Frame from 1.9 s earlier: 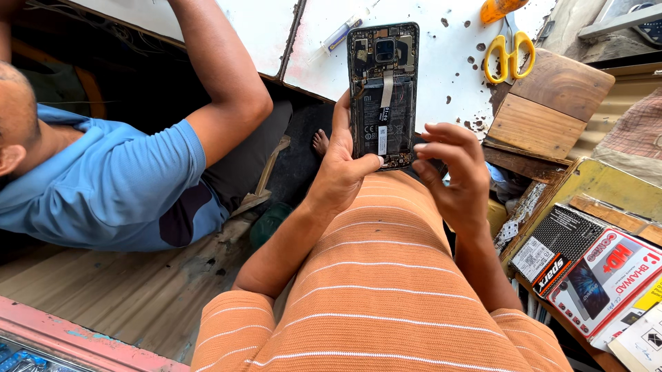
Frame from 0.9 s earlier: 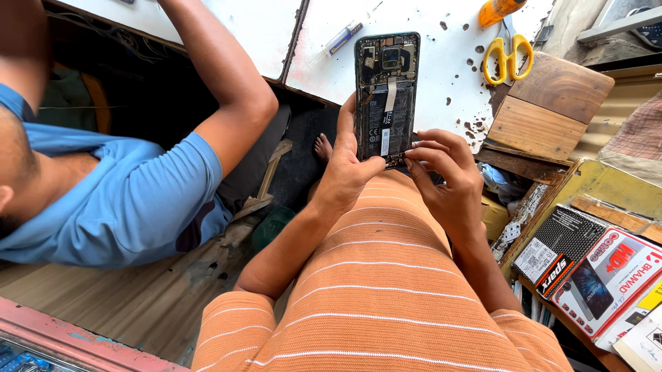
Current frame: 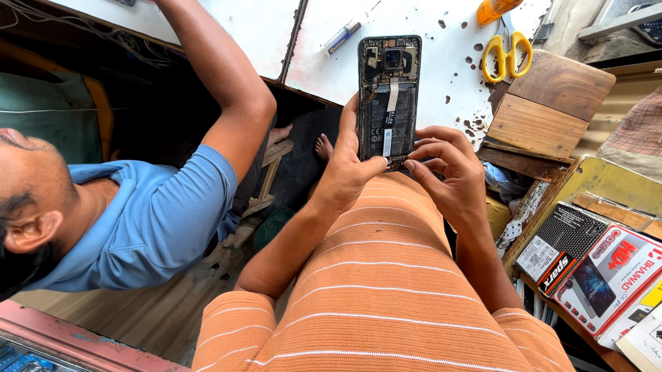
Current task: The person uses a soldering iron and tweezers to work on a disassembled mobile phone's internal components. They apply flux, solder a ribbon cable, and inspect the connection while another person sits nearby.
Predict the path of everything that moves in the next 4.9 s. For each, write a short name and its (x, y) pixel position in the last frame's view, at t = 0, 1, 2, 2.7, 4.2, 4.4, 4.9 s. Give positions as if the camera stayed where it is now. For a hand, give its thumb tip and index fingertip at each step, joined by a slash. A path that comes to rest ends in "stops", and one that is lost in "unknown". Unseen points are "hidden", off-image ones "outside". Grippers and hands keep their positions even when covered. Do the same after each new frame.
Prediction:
opened smartphone with exposed battery: (389, 102) (392, 102) (382, 115) (403, 206) (404, 218) stops
left hand: (383, 162)/(368, 89) (383, 161)/(370, 90) (326, 146)/(345, 127) (387, 172)/(406, 136) (401, 168)/(419, 155) (404, 174)/(421, 159) (407, 175)/(422, 160)
right hand: (407, 163)/(411, 156) (403, 167)/(407, 159) (441, 150)/(458, 121) (433, 157)/(430, 144) (430, 178)/(442, 156) (432, 182)/(440, 162) (428, 182)/(441, 166)

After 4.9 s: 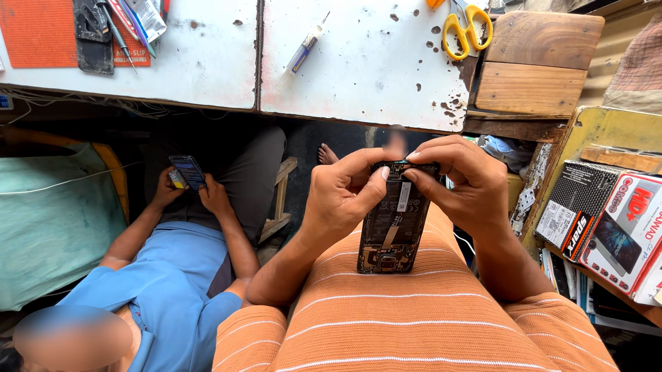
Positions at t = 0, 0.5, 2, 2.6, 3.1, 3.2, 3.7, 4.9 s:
opened smartphone with exposed battery: (394, 218) (395, 218) (256, 242) (220, 246) (202, 251) (203, 248) (243, 218) (342, 202)
black flex ribbon cable: hidden hidden (46, 26) (37, 26) outside outside (307, 161) (389, 212)
left hand: (384, 172)/(397, 155) (382, 179)/(396, 154) (212, 231)/(209, 214) (184, 237)/(179, 220) (168, 239)/(164, 222) (170, 236)/(165, 219) (211, 198)/(209, 178) (309, 177)/(309, 153)
right hand: (409, 174)/(416, 156) (409, 174)/(416, 157) (204, 101)/(194, 87) (55, 46)/(37, 26) outside outside (299, 116)/(302, 120) (391, 204)/(380, 184)

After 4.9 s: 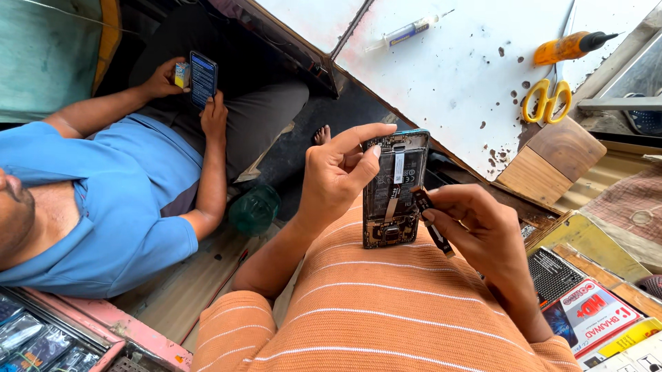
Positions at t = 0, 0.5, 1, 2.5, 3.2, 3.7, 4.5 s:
black flex ribbon cable: (432, 221) (410, 213) (409, 218) (408, 200) (416, 198) (408, 200) (400, 201)
right hand: (430, 214)/(431, 192) (409, 214)/(411, 202) (408, 218)/(409, 208) (406, 199)/(407, 184) (419, 195)/(413, 179) (412, 200)/(408, 179) (406, 207)/(407, 184)

